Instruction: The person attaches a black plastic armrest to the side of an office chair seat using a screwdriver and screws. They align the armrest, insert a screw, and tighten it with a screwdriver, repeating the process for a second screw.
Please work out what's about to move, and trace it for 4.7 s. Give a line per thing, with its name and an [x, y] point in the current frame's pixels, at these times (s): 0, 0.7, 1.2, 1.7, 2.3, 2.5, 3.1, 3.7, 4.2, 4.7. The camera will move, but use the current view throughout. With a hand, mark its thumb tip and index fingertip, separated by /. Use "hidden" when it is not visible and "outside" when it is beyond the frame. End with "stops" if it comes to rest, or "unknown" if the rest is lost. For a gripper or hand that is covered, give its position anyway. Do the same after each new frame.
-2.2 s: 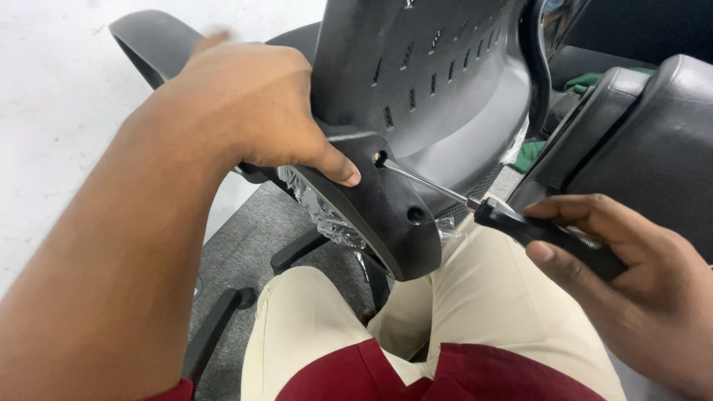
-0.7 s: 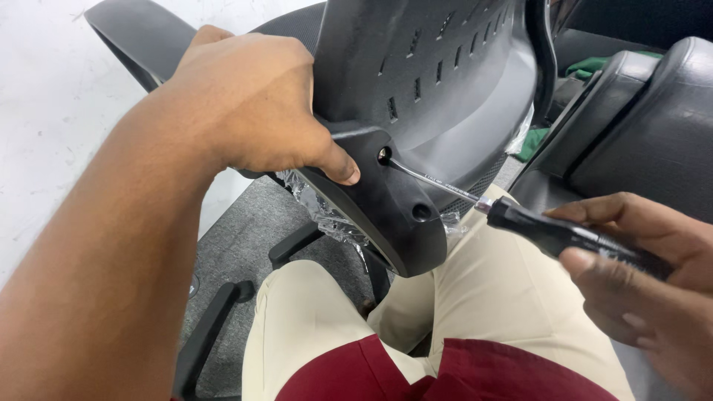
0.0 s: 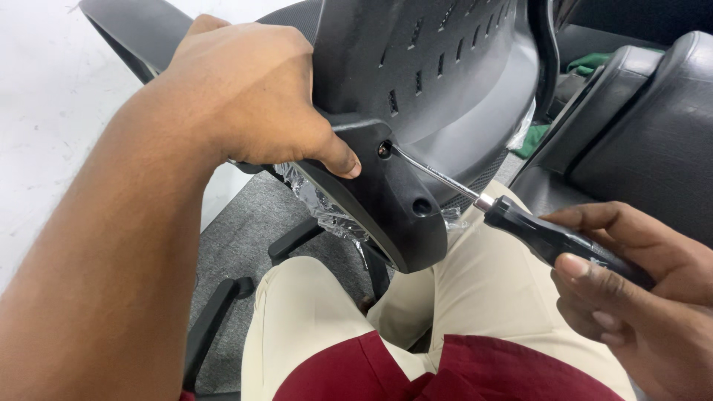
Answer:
black-handled screwdriver: [514, 218] [514, 218] [514, 215] [512, 207] [514, 192] [511, 203] [524, 178] [503, 224] [510, 219] [512, 213]
right hand: [566, 256]/[560, 229] [567, 248]/[556, 226] [545, 253]/[568, 216] [536, 234]/[575, 194] [573, 203]/[581, 192] [563, 223]/[586, 202] [584, 194]/[600, 174] [563, 218]/[541, 224] [554, 248]/[554, 222] [569, 234]/[558, 220]

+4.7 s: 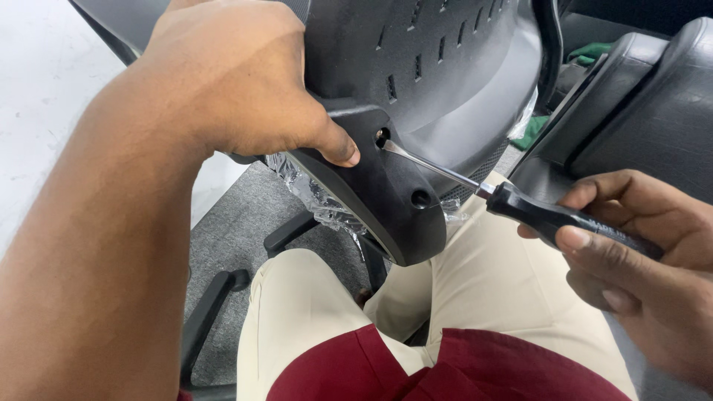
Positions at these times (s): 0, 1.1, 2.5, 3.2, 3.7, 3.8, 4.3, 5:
black-handled screwdriver: [515, 205] [505, 212] [511, 201] [520, 181] [506, 205] [503, 209] [507, 201] [513, 194]
right hand: [573, 226]/[562, 212] [563, 227]/[557, 219] [562, 250]/[571, 209] [559, 215]/[591, 182] [559, 230]/[564, 224] [575, 219]/[550, 220] [572, 209]/[563, 199] [568, 223]/[589, 196]

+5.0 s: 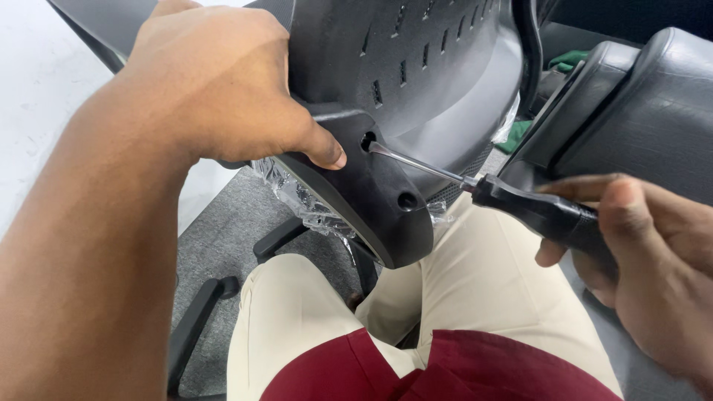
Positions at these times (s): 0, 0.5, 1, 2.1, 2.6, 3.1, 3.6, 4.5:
black-handled screwdriver: [501, 196] [504, 191] [494, 214] [492, 214] [496, 206] [495, 205] [490, 209] [497, 197]
right hand: [554, 224]/[575, 198] [574, 209]/[582, 188] [529, 251]/[555, 214] [549, 255]/[540, 234] [555, 237]/[558, 219] [551, 240]/[557, 216] [546, 239]/[538, 225] [556, 242]/[596, 201]

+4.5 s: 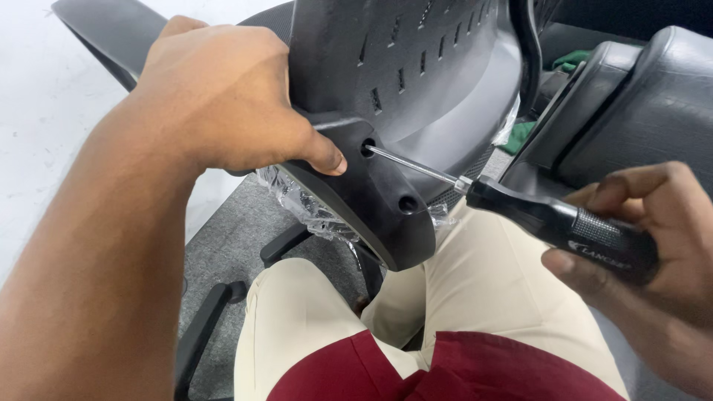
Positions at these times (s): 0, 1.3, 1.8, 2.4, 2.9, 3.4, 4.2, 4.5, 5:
black-handled screwdriver: [497, 198] [496, 197] [488, 210] [474, 219] [475, 226] [484, 218] [471, 221] [468, 219] [476, 206]
black plastic armrest: [329, 179] [331, 180] [331, 179] [299, 168] [303, 171] [306, 173] [294, 167] [279, 157] [277, 157]
small metal screw: [368, 147] [370, 147] [369, 148] [362, 151] [366, 154] [368, 157] [363, 154] stops
left hand: [322, 172]/[251, 145] [325, 168]/[258, 145] [326, 170]/[258, 146] [316, 179]/[292, 130] [319, 181]/[294, 127] [318, 185]/[281, 133] [309, 181]/[290, 133] [306, 171]/[304, 139] [307, 171]/[304, 143]
right hand: [556, 241]/[595, 199] [554, 235]/[574, 205] [555, 236]/[542, 230] [543, 239]/[516, 242] [525, 261]/[511, 245] [541, 253]/[544, 240] [532, 246]/[505, 241] [512, 266]/[519, 230] [554, 201]/[508, 233]

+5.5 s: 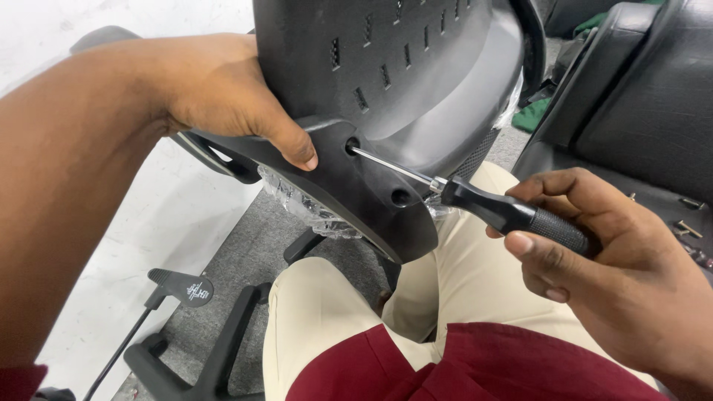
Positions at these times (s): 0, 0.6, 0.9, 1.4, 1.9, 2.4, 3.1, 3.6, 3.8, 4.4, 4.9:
black-handled screwdriver: [470, 199] [472, 199] [471, 201] [473, 200] [473, 204] [476, 202] [472, 203] [479, 204] [479, 203] [473, 190] [482, 190]
left hand: [304, 167]/[303, 132] [306, 170]/[312, 118] [310, 168]/[314, 122] [311, 166]/[310, 119] [312, 166]/[318, 118] [309, 165]/[314, 122] [314, 166]/[312, 123] [314, 166]/[306, 124] [307, 162]/[293, 115] [306, 163]/[281, 116] [309, 164]/[304, 123]
right hand: [520, 233]/[517, 206] [519, 232]/[523, 210] [522, 231]/[516, 221] [542, 216]/[519, 220] [519, 245]/[519, 229] [526, 221]/[504, 218] [530, 209]/[493, 233] [523, 223]/[505, 219] [545, 199]/[518, 225] [520, 192]/[495, 192] [510, 213]/[510, 188]

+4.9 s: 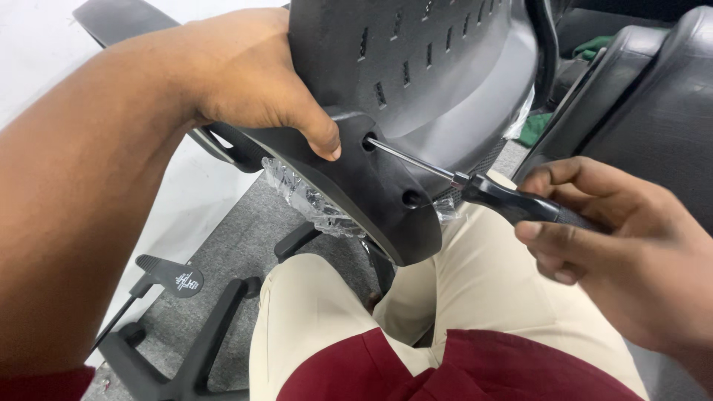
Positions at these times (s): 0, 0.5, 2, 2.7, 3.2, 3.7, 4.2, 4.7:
black-handled screwdriver: [490, 195] [483, 205] [480, 217] [647, 236] [661, 231] [638, 224] [658, 186] [569, 153]
black plastic armrest: [289, 146] [294, 145] [312, 149] [315, 167] [315, 167] [315, 167] [315, 167] [273, 128]
small metal screw: hidden hidden hidden hidden hidden hidden [363, 228] [497, 188]
left hand: [323, 154]/[320, 113] [318, 154]/[281, 106] [338, 146]/[302, 105] [611, 208]/[610, 184] [641, 252]/[626, 244] [585, 203]/[588, 193] [397, 212]/[383, 206] [314, 148]/[297, 150]
right hand: [517, 220]/[517, 196] [532, 209]/[499, 225] [534, 216]/[487, 232] [617, 240]/[611, 245] [648, 241]/[662, 236] [638, 239]/[650, 239] [635, 205]/[637, 209] [532, 167]/[511, 167]

